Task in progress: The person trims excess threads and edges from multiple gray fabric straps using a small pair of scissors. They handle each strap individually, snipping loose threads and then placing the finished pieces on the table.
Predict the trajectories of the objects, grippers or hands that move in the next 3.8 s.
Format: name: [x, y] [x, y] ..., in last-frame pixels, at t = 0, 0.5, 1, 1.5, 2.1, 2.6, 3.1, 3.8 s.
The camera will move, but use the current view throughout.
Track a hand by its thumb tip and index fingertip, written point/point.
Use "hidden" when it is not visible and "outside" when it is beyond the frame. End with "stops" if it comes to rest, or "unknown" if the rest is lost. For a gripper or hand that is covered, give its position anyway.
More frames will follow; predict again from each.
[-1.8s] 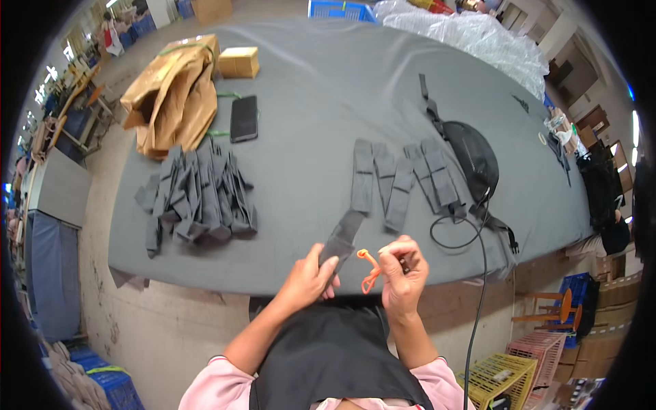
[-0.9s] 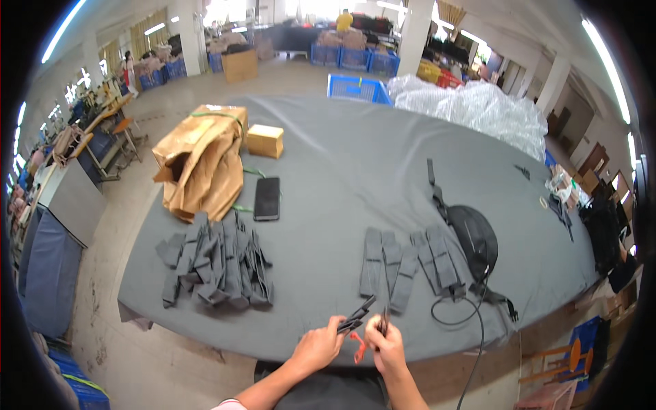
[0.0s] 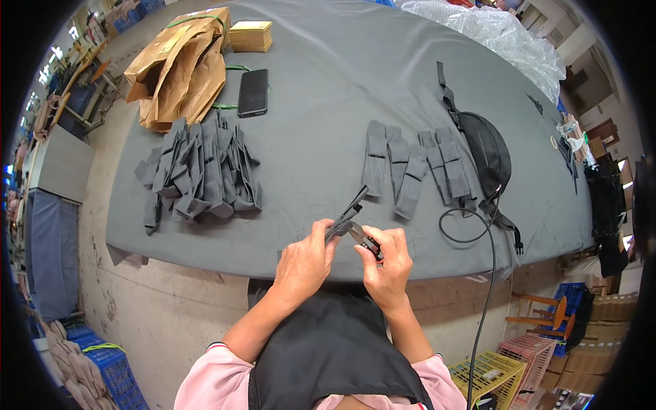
gray fabric strap: [338, 225] [335, 227] [341, 239] [344, 240] [342, 246] [338, 256] [337, 247] [336, 247]
small thread snips with orange cord: [366, 241] [363, 243] [379, 251] [379, 249] [359, 266] [363, 237] [358, 266] [358, 259]
left hand: [333, 242]/[326, 223] [333, 242]/[325, 222] [344, 246]/[345, 245] [348, 247]/[348, 246] [350, 253]/[337, 245] [343, 263]/[343, 253] [338, 260]/[332, 243] [334, 261]/[329, 237]
right hand: [359, 246]/[368, 228] [361, 249]/[369, 232] [369, 253]/[379, 238] [375, 252]/[384, 239] [348, 262]/[351, 252] [346, 236]/[350, 226] [356, 271]/[360, 256] [361, 266]/[364, 253]

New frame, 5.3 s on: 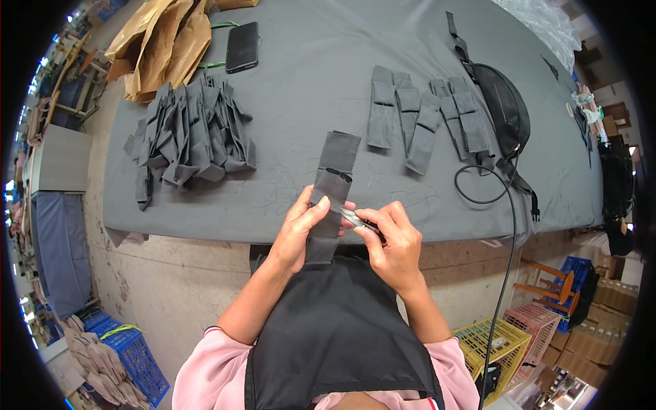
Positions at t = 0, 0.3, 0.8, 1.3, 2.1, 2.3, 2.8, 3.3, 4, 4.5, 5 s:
gray fabric strap: [330, 197] [327, 196] [336, 204] [339, 206] [346, 211] [349, 216] [349, 217] [346, 218] [326, 198] [312, 185] [316, 188]
small thread snips with orange cord: [363, 223] [377, 224] [374, 197] [377, 197] [363, 200] [364, 201] [364, 200] [371, 197] [370, 229] [366, 259] [358, 256]
left hand: [326, 196]/[335, 192] [323, 202]/[333, 191] [335, 209]/[343, 203] [337, 210]/[347, 200] [344, 224]/[338, 188] [348, 228]/[342, 193] [350, 230]/[344, 195] [345, 224]/[346, 198] [318, 187]/[328, 176] [304, 168]/[311, 164] [305, 169]/[317, 168]
right hand: [360, 226]/[362, 214] [370, 226]/[372, 214] [372, 203]/[380, 187] [377, 203]/[384, 188] [372, 206]/[368, 190] [376, 208]/[369, 189] [380, 212]/[370, 190] [371, 201]/[375, 188] [366, 234]/[369, 221] [363, 261]/[367, 248] [349, 262]/[353, 245]

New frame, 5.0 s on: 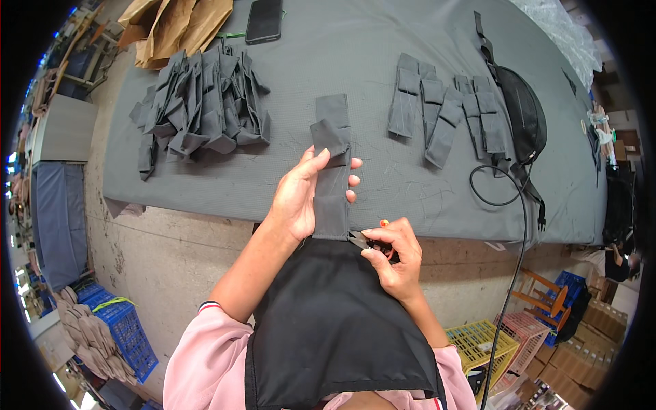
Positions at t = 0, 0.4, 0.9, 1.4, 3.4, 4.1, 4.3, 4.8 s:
gray fabric strap: [333, 169] [335, 171] [335, 164] [340, 170] [331, 160] [347, 155] [335, 156] [342, 158]
small thread snips with orange cord: [371, 244] [374, 244] [351, 246] [345, 246] [353, 244] [376, 220] [343, 261] [378, 226]
left hand: [324, 148]/[336, 148] [326, 150]/[341, 151] [328, 149]/[330, 133] [334, 155]/[337, 141] [321, 144]/[328, 139] [346, 149]/[350, 137] [336, 142]/[336, 129] [345, 152]/[333, 122]
right hand: [361, 250]/[368, 232] [362, 250]/[368, 235] [348, 252]/[353, 236] [345, 253]/[346, 237] [351, 248]/[356, 235] [361, 229]/[361, 208] [351, 254]/[338, 245] [372, 230]/[380, 212]

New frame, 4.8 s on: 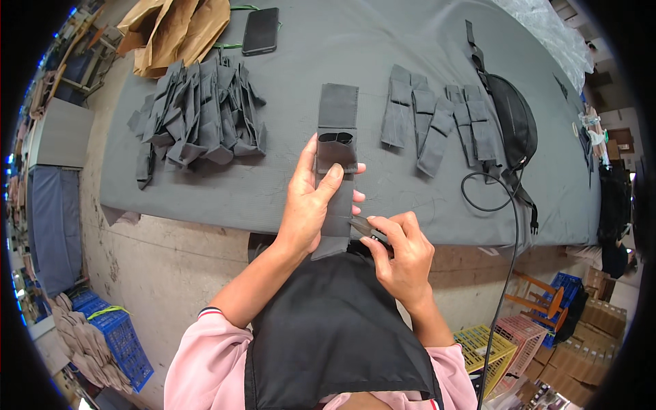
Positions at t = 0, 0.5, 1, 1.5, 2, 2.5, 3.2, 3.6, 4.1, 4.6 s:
gray fabric strap: [337, 169] [343, 174] [349, 174] [345, 176] [347, 176] [349, 177] [354, 220] [355, 233] [342, 230] [341, 232]
small thread snips with orange cord: [372, 234] [366, 231] [360, 234] [369, 243] [353, 240] [354, 238] [417, 186] [370, 177] [385, 233] [389, 230]
left hand: [341, 163]/[328, 134] [347, 170]/[342, 146] [352, 173]/[345, 144] [348, 173]/[345, 149] [349, 173]/[345, 149] [346, 173]/[345, 152] [355, 232]/[337, 193] [365, 249]/[330, 238] [357, 220]/[343, 211] [357, 221]/[343, 212]
right hand: [367, 238]/[374, 220] [369, 240]/[371, 223] [365, 242]/[367, 225] [368, 247]/[372, 234] [354, 246]/[362, 235] [353, 243]/[363, 235] [396, 185]/[394, 188] [355, 183]/[353, 184] [376, 238]/[387, 220] [383, 232]/[390, 219]

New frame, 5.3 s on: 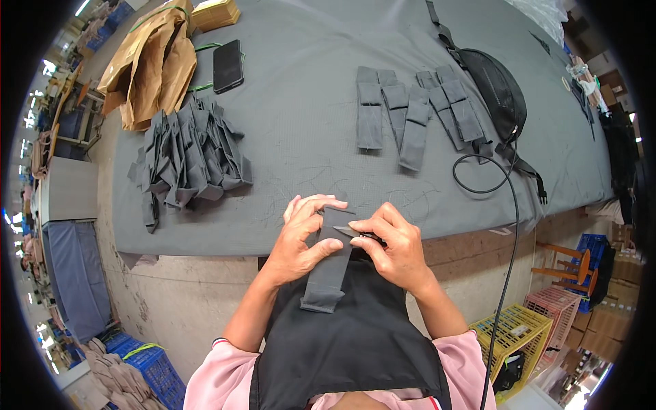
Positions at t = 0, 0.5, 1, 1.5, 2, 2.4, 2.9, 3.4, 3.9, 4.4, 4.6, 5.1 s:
gray fabric strap: [332, 251] [334, 251] [321, 239] [346, 214] [335, 209] [336, 212] [340, 219] [340, 220] [348, 216] [341, 219] stops
small thread snips with orange cord: [359, 235] [359, 235] [370, 226] [377, 240] [372, 220] [385, 227] [379, 231] [369, 217] [368, 193] [383, 243] [376, 238] [387, 238]
left hand: [345, 249]/[318, 241] [348, 250]/[317, 239] [318, 197]/[308, 217] [322, 184]/[332, 190] [343, 221]/[338, 207] [338, 216]/[323, 224] [344, 222]/[333, 229] [345, 220]/[331, 229] [337, 217]/[335, 233] [336, 202]/[323, 224] [336, 203]/[318, 225] [337, 206]/[315, 227]
right hand: [356, 241]/[358, 227] [360, 239]/[363, 226] [361, 243]/[367, 224] [365, 249]/[361, 234] [355, 231]/[353, 230] [377, 230]/[387, 213] [373, 231]/[379, 220] [364, 219]/[366, 207] [347, 192]/[358, 204] [373, 245]/[380, 227] [373, 244]/[377, 227] [381, 231]/[383, 216]

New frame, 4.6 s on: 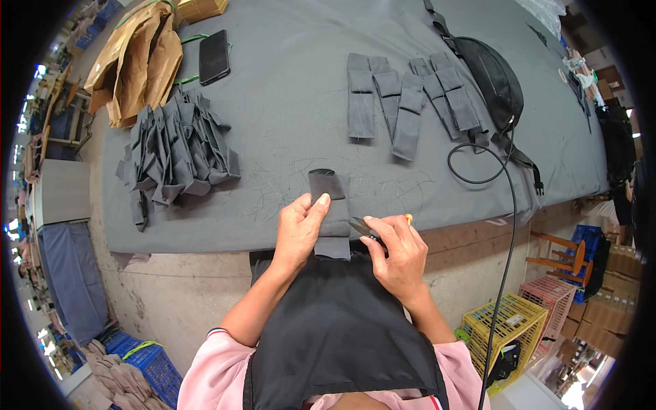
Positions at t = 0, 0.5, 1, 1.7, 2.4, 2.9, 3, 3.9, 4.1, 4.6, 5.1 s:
gray fabric strap: [331, 213] [332, 216] [332, 216] [337, 220] [339, 223] [344, 224] [341, 223] [312, 203] [311, 201] [239, 185] [161, 149]
small thread snips with orange cord: [369, 232] [381, 231] [363, 236] [357, 243] [359, 245] [357, 245] [362, 247] [367, 259] [364, 257] [384, 233] [382, 110]
left hand: [327, 195]/[309, 218] [327, 198]/[305, 221] [328, 198]/[306, 221] [331, 201]/[309, 223] [335, 205]/[311, 226] [339, 205]/[315, 226] [334, 204]/[318, 225] [300, 191]/[300, 192] [299, 184]/[302, 188] [223, 176]/[235, 177] [131, 170]/[126, 168]
right hand: [366, 238]/[369, 220] [374, 225]/[375, 209] [362, 240]/[366, 226] [359, 247]/[358, 231] [361, 252]/[365, 238] [357, 251]/[362, 243] [360, 249]/[367, 241] [362, 266]/[362, 248] [360, 262]/[357, 246] [360, 232]/[354, 227] [364, 118]/[382, 102]

